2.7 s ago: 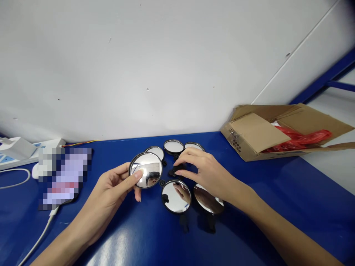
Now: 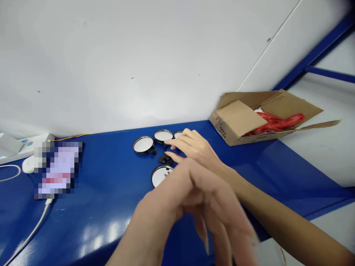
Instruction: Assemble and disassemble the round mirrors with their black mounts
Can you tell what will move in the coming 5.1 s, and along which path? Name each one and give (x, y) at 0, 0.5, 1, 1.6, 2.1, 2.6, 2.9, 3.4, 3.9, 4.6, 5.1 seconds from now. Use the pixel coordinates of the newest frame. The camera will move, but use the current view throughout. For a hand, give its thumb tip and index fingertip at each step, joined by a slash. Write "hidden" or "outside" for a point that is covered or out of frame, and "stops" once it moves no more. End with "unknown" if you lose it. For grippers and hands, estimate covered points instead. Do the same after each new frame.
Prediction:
round black-rimmed mirror: (162, 177) (162, 177) (162, 177) (162, 177) (167, 178) (160, 185) (144, 154) (149, 167) (144, 182) (137, 173) (138, 172)
black mirror mount: (172, 197) (172, 197) (172, 197) (172, 197) (172, 202) (168, 210) (167, 160) (174, 167) hidden hidden hidden
right hand: (170, 150)/(167, 144) (177, 152)/(172, 147) (166, 206)/(158, 164) (170, 218)/(160, 171) (169, 220)/(162, 173) (162, 229)/(151, 167) (166, 171)/(169, 148) (167, 170)/(172, 174) (155, 194)/(164, 190) (178, 143)/(178, 146) (178, 157)/(182, 160)

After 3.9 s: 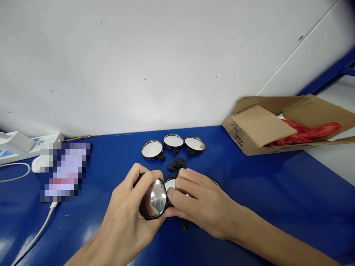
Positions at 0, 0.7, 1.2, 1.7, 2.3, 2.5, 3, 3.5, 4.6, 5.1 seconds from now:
round black-rimmed mirror: (153, 199) (145, 186) (146, 184) (147, 185) (157, 197) (172, 171) (194, 140) stops
round black-rimmed mirror: (171, 185) (171, 185) (171, 185) (171, 185) (171, 185) (171, 185) (171, 185) (171, 185) (163, 186) (159, 204)
black mirror mount: (185, 224) (185, 224) (185, 224) (185, 224) (185, 224) (185, 224) (185, 224) (185, 224) (186, 193) (179, 213)
left hand: (161, 200)/(166, 183) (166, 193)/(160, 167) (165, 191)/(155, 163) (160, 189)/(154, 162) (169, 209)/(167, 167) (169, 190)/(158, 159) (161, 177)/(155, 161) (171, 207)/(166, 172) (170, 197)/(161, 163) (169, 210)/(174, 182)
right hand: (165, 212)/(174, 206) (190, 151)/(189, 154) (188, 166)/(192, 170) (189, 165)/(190, 167) (175, 204)/(162, 207) (185, 181)/(181, 176) (200, 144)/(201, 151) (196, 145)/(198, 146) (175, 201)/(184, 191) (166, 218)/(181, 211)

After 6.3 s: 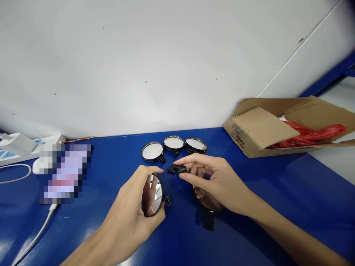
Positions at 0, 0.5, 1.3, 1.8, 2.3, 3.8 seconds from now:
round black-rimmed mirror: (152, 195) (152, 194) (147, 190) (156, 195) (178, 149) (174, 141)
left hand: (159, 200)/(163, 177) (155, 200)/(159, 175) (156, 193)/(156, 173) (161, 200)/(161, 175) (159, 186)/(152, 169) (159, 185)/(154, 170)
right hand: (179, 174)/(176, 167) (181, 175)/(179, 178) (179, 190)/(168, 182) (176, 200)/(168, 198) (190, 158)/(186, 159) (184, 162)/(177, 161)

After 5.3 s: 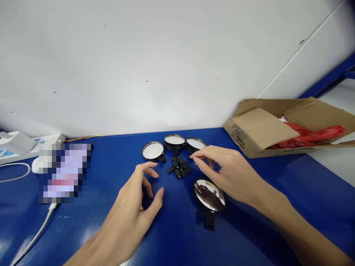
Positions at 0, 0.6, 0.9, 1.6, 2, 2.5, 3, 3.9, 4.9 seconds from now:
round black-rimmed mirror: (210, 195) (202, 193) (197, 191) (163, 174) (160, 193) (163, 225) (148, 192) (149, 192) (152, 150)
black mirror mount: (209, 220) hidden hidden (186, 183) (185, 198) (187, 177) (188, 160) hidden hidden
left hand: (160, 186)/(156, 168) (160, 185)/(156, 169) (161, 187)/(158, 169) (162, 177)/(157, 155) (172, 205)/(171, 168) (158, 227)/(167, 228) (154, 194)/(163, 180) (154, 191)/(162, 175) (147, 174)/(137, 158)
right hand: (197, 158)/(193, 160) (189, 201)/(200, 189) (182, 200)/(187, 181) (175, 190)/(182, 180) (171, 207)/(183, 203) (181, 247)/(186, 253) (185, 163)/(181, 159) (176, 182)/(171, 170) (164, 151)/(163, 153)

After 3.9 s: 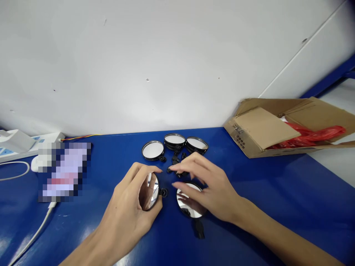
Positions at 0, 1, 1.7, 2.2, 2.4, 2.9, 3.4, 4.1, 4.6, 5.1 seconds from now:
round black-rimmed mirror: (149, 191) (151, 149) (141, 153) (135, 155) (135, 155) (154, 167) (145, 169) (154, 148) stops
round black-rimmed mirror: (191, 200) (191, 200) (191, 200) (191, 200) (191, 200) (191, 200) (191, 200) (191, 200) (191, 200) (171, 208)
black mirror mount: (199, 228) (199, 228) (199, 228) (199, 228) (199, 228) (199, 228) (199, 228) (199, 228) (190, 216) (183, 204)
left hand: (154, 191)/(162, 174) (147, 173)/(136, 157) (148, 173)/(142, 158) (143, 165)/(134, 149) (143, 162)/(133, 142) (162, 171)/(150, 144) (150, 161)/(150, 151) (140, 156)/(132, 148) (142, 160)/(132, 149) (157, 172)/(153, 168)
right hand: (175, 181)/(170, 170) (164, 151)/(162, 153) (172, 165)/(170, 171) (174, 169)/(171, 173) (174, 170)/(171, 175) (166, 191)/(160, 184) (159, 179)/(160, 181) (164, 154)/(167, 156) (174, 199)/(193, 184) (168, 225)/(169, 193)

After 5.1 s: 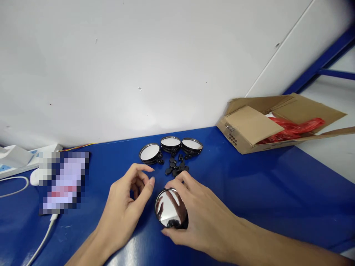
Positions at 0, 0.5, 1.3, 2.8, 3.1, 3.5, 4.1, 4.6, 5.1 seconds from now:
round black-rimmed mirror: (171, 209) (152, 186) (157, 206) (153, 213) (153, 211) (154, 210) (155, 211) stops
black mirror mount: (181, 204) (174, 193) hidden (179, 181) (173, 184) (173, 184) (171, 185) (169, 183) (177, 171)
left hand: (154, 175)/(152, 172) (160, 177)/(162, 169) (177, 209)/(168, 189) (170, 225)/(162, 219) (172, 222)/(162, 216) (171, 220)/(161, 216) (172, 221)/(163, 217) (173, 221)/(163, 216) (173, 223)/(166, 217)
right hand: (169, 226)/(168, 194) (159, 202)/(154, 185) (168, 191)/(165, 177) (172, 182)/(169, 187) (170, 185)/(168, 181) (169, 183)/(170, 182) (171, 183)/(172, 187) (173, 181)/(166, 182) (176, 171)/(172, 164)

